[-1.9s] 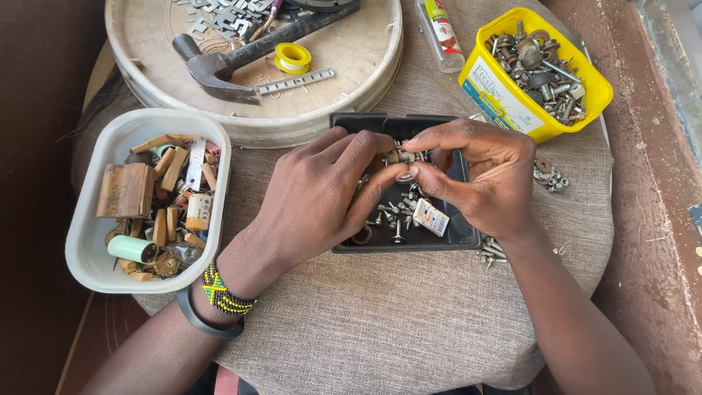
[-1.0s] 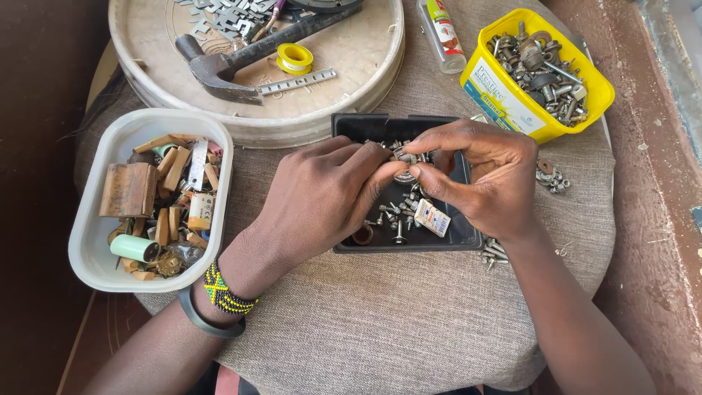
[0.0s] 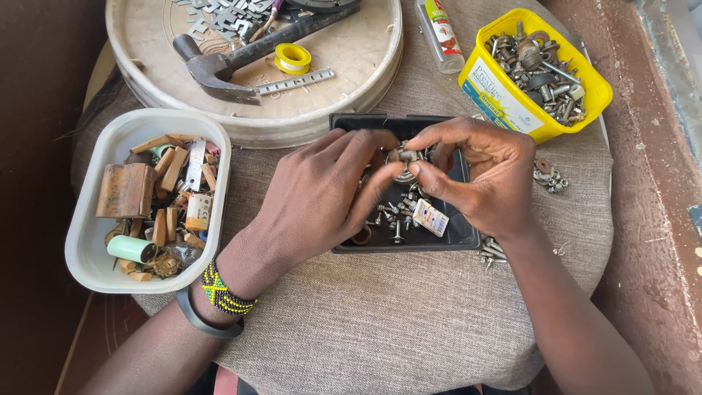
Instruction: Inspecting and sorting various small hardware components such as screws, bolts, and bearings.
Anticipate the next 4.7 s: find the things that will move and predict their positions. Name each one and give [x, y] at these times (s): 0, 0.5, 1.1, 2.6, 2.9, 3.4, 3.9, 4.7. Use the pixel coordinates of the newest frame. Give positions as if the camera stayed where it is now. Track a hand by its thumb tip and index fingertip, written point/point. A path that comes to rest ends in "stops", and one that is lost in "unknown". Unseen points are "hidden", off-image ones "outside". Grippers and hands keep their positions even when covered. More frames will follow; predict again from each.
left hand: [399, 170]/[391, 148] [405, 178]/[394, 133] [400, 169]/[390, 149] [398, 169]/[386, 155] [398, 169]/[394, 148] [398, 170]/[392, 146] [407, 178]/[399, 126] [397, 182]/[389, 158]

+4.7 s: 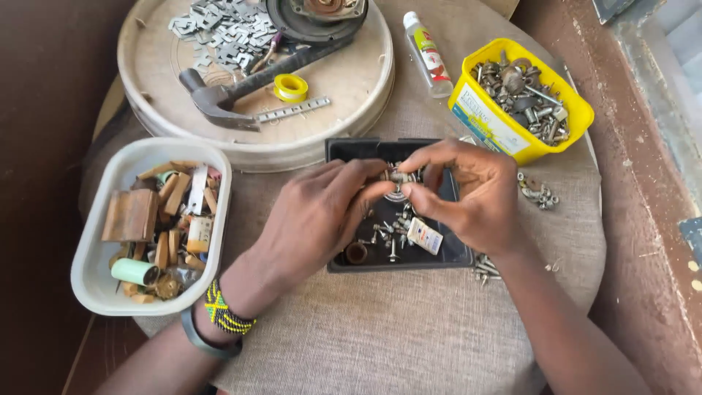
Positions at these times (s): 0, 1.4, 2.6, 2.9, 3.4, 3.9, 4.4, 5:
left hand: [389, 193]/[381, 171] [390, 184]/[388, 163] [391, 183]/[386, 166] [392, 186]/[389, 162] [390, 182]/[383, 175] [400, 188]/[395, 155] [395, 188]/[390, 164] [393, 183]/[389, 162]

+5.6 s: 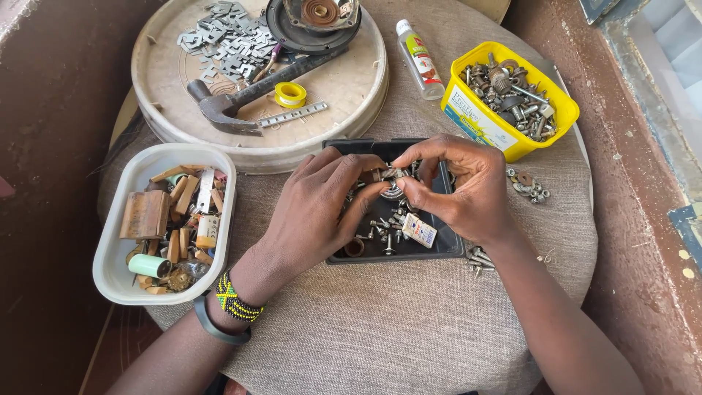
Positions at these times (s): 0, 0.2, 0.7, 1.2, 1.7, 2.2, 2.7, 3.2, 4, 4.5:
short metal bolt with sleeve and washer: [384, 174] [386, 173] hidden hidden hidden [394, 180] [397, 181] [402, 185] stops
small steel hex nut: [401, 173] [401, 172] [433, 147] [538, 175] hidden hidden hidden hidden hidden hidden
left hand: [384, 188]/[379, 170] [384, 187]/[376, 178] [390, 212]/[386, 211] [387, 247]/[384, 237] [381, 225]/[388, 220] [385, 178]/[390, 168] stops
right hand: [396, 181]/[400, 166] [398, 180]/[402, 167] [429, 157]/[436, 144] [540, 180]/[540, 167] [492, 185]/[487, 174] [391, 195]/[391, 174] [391, 208]/[395, 162] [398, 194]/[403, 169] [389, 212]/[400, 149] [395, 212]/[398, 170]

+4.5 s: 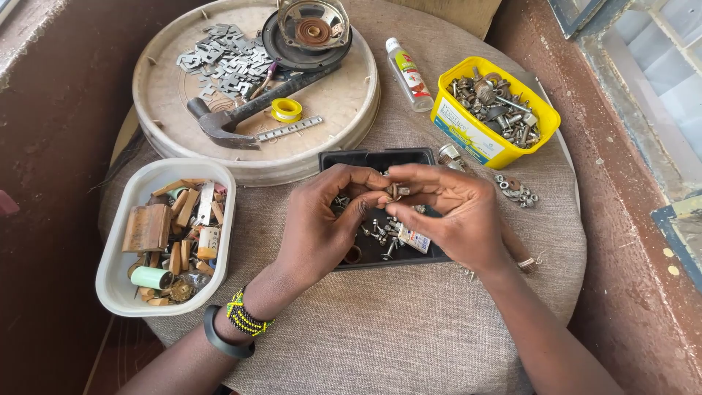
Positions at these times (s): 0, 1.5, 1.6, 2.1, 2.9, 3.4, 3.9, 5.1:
left hand: [380, 188]/[385, 180] [386, 193]/[393, 182] [388, 195]/[394, 186] [376, 179]/[376, 186] [349, 170]/[358, 181] [386, 190]/[386, 177] [388, 189]/[391, 178] [382, 187]/[381, 221]
right hand: [391, 219]/[392, 179] [393, 206]/[399, 190] [394, 202]/[399, 195] [393, 195]/[385, 192] [361, 227]/[351, 215] [410, 189]/[403, 177] [395, 202]/[393, 180] [386, 218]/[393, 197]

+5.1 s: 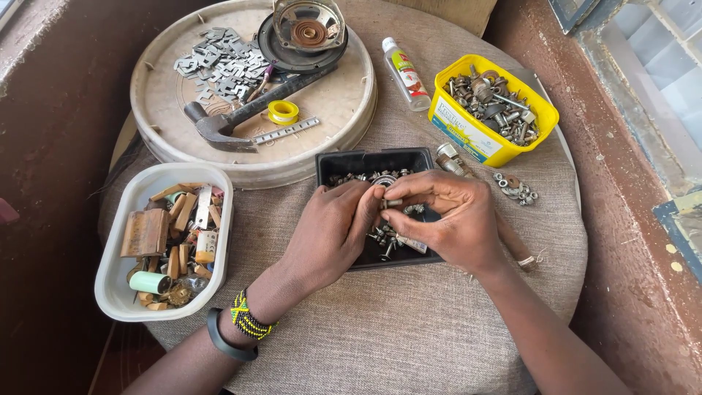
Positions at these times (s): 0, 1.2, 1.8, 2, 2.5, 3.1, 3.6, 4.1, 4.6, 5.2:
left hand: [377, 187]/[377, 220] [380, 199]/[384, 204] [374, 194]/[372, 227] [379, 196]/[372, 228] [383, 203]/[379, 222] [384, 193]/[383, 190] [383, 196]/[381, 190] [377, 188]/[379, 173] [384, 191]/[383, 178] [379, 190]/[381, 176]
right hand: [382, 218]/[389, 196] [389, 211]/[391, 185] [388, 214]/[391, 194] [381, 227]/[382, 193] [385, 218]/[385, 196] [386, 197]/[388, 186] [391, 199]/[388, 184] [393, 196]/[394, 181] stops

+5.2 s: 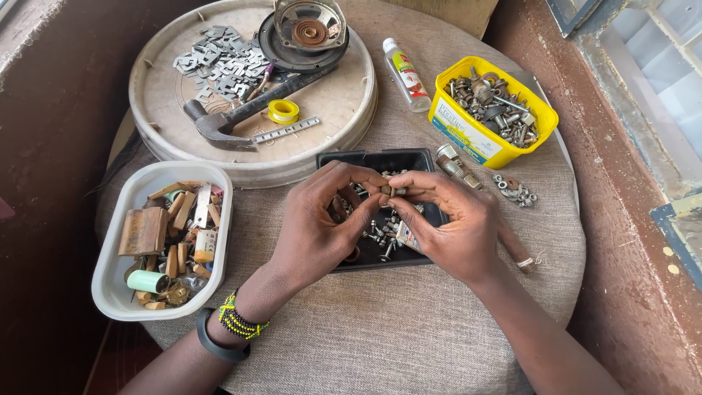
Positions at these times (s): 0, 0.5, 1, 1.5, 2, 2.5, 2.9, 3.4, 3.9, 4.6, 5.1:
short metal bolt with sleeve and washer: [394, 191] [394, 193] [393, 190] [395, 193] [396, 193] [395, 198] [393, 206] [398, 202] [397, 198] [393, 192] [402, 204]
left hand: [381, 191]/[383, 177] [380, 195]/[381, 181] [382, 190]/[383, 175] [382, 191]/[386, 179] [382, 188]/[382, 180] [383, 195]/[380, 196] [385, 202]/[377, 206] [386, 202]/[386, 198] [386, 197]/[385, 198] [383, 192]/[388, 185] [391, 199]/[390, 188]
right hand: [397, 197]/[393, 179] [395, 196]/[390, 182] [391, 202]/[395, 177] [392, 202]/[398, 180] [392, 199]/[396, 179] [391, 210]/[393, 187] [387, 219]/[392, 195] [391, 214]/[397, 193] [392, 207]/[396, 186] [395, 205]/[395, 178] [391, 219]/[397, 187]

